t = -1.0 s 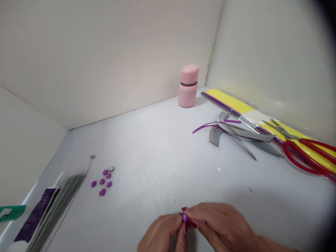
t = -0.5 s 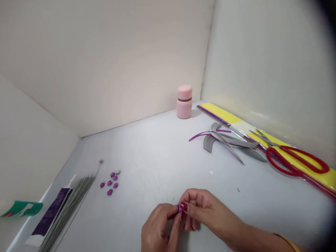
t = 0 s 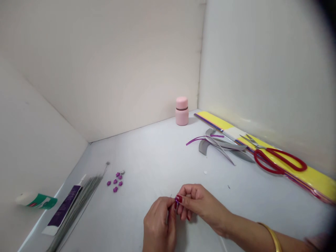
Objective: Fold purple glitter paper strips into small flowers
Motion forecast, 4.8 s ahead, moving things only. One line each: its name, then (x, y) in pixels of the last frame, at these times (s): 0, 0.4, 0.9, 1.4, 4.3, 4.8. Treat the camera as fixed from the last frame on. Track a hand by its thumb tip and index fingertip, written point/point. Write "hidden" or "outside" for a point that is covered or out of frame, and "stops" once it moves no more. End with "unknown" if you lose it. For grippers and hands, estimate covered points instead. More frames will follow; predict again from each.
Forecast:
left hand: (173, 206)/(180, 209) (173, 202)/(180, 206) (175, 202)/(179, 196) (175, 202)/(178, 198) unknown
right hand: (176, 196)/(179, 205) (176, 193)/(178, 203) (178, 188)/(177, 202) (176, 194)/(178, 204) (189, 172)/(185, 172) (222, 149)/(222, 144)

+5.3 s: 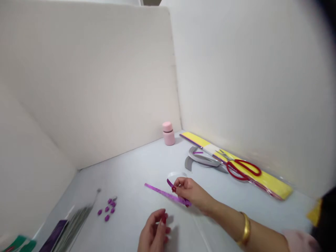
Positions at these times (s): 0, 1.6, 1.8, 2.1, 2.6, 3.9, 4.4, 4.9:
purple glitter paper strip: (169, 195) hidden (159, 226) (169, 236) (148, 214) (158, 217) (161, 214) (166, 221)
thin purple paper strip: (171, 183) (197, 158) (191, 166) stops
right hand: (171, 188)/(175, 192) (208, 160)/(209, 162) (199, 162)/(197, 159) (155, 230)/(153, 223) (162, 195)/(165, 201) (166, 202)/(162, 208) (169, 199)/(166, 208) (160, 208)/(164, 209)

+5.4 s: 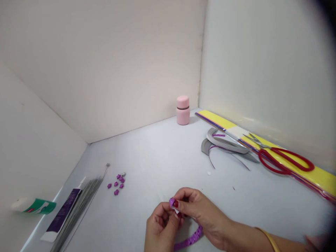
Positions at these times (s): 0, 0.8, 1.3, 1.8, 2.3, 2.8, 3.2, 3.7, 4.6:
purple glitter paper strip: (181, 213) (173, 209) (182, 218) (184, 217) (173, 216) (180, 218) (173, 207) (173, 209) (176, 211)
left hand: (183, 209)/(180, 214) (168, 200)/(170, 206) (174, 204)/(176, 218) (176, 204)/(178, 215) (165, 197)/(165, 209) (164, 197)/(165, 210) (166, 198)/(165, 209) (169, 200)/(170, 209) (169, 204)/(171, 208)
right hand: (172, 203)/(175, 203) (173, 204)/(176, 210) (173, 206)/(174, 211) (174, 201)/(175, 209) (177, 199)/(173, 206) (179, 213)/(168, 225) (174, 198)/(174, 207) (174, 212)/(177, 218) (171, 203)/(175, 212)

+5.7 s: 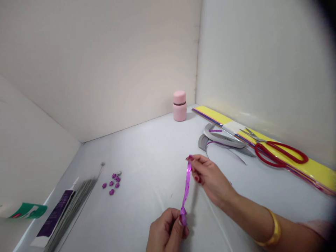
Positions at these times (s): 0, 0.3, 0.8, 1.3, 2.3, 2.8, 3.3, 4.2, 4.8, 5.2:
purple glitter paper strip: (186, 193) (174, 191) (173, 188) (172, 185) (176, 189) (172, 186) (171, 184) (170, 181) (166, 187) (168, 185)
left hand: (184, 214)/(185, 228) (178, 210)/(180, 222) (176, 207)/(183, 225) (178, 208)/(180, 214) (178, 206)/(182, 214) (174, 204)/(180, 216) (177, 205)/(179, 214) (177, 206)/(185, 218) (182, 208)/(184, 217) (177, 206)/(177, 212)
right hand: (188, 158)/(190, 162) (172, 182)/(175, 195) (169, 194)/(178, 203) (170, 194)/(180, 204) (172, 187)/(179, 195) (169, 198)/(178, 204) (170, 201)/(178, 205) (171, 194)/(177, 204) (169, 197)/(174, 203) (170, 195)/(175, 200)

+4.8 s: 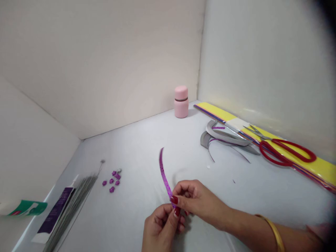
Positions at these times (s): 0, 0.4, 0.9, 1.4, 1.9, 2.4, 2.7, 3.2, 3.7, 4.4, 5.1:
purple glitter paper strip: (167, 186) (169, 184) (168, 184) (169, 183) (164, 184) (168, 183) (167, 185) (169, 183) (171, 182) stops
left hand: (184, 208)/(185, 217) (179, 206)/(178, 211) (178, 205)/(180, 211) (179, 206)/(181, 213) (178, 203)/(177, 213) (177, 207)/(177, 210) (182, 207)/(181, 212) (179, 205)/(183, 211) (177, 205)/(177, 218) (179, 205)/(178, 210) (179, 208)/(178, 216)
right hand: (171, 197)/(176, 203) (172, 195)/(177, 200) (171, 197)/(176, 201) (172, 194)/(178, 200) (170, 207)/(176, 205) (172, 197)/(176, 199) (171, 203)/(176, 204) (172, 196)/(178, 200) (172, 207)/(176, 208) (172, 204)/(177, 204) (171, 193)/(179, 201)

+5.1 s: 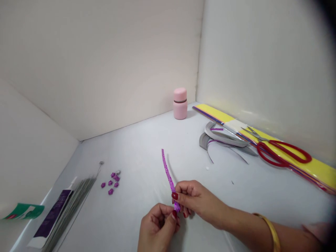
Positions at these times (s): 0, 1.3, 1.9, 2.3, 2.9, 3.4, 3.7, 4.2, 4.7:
purple glitter paper strip: (171, 182) (172, 181) (169, 183) (167, 183) (147, 192) (151, 198) (149, 196) (146, 206) (158, 197)
left hand: (179, 209)/(177, 217) (179, 208)/(176, 211) (175, 207)/(174, 210) (170, 201)/(169, 205) (167, 202)/(167, 213) (175, 205)/(175, 209) (173, 205)/(173, 204) (169, 203)/(172, 214) (173, 211)/(178, 211)
right hand: (171, 194)/(179, 203) (171, 195)/(179, 201) (168, 198)/(176, 204) (171, 206)/(177, 212) (170, 213)/(175, 218) (174, 215)/(170, 198) (171, 212)/(176, 217) (172, 216)/(177, 220) (173, 212)/(177, 224)

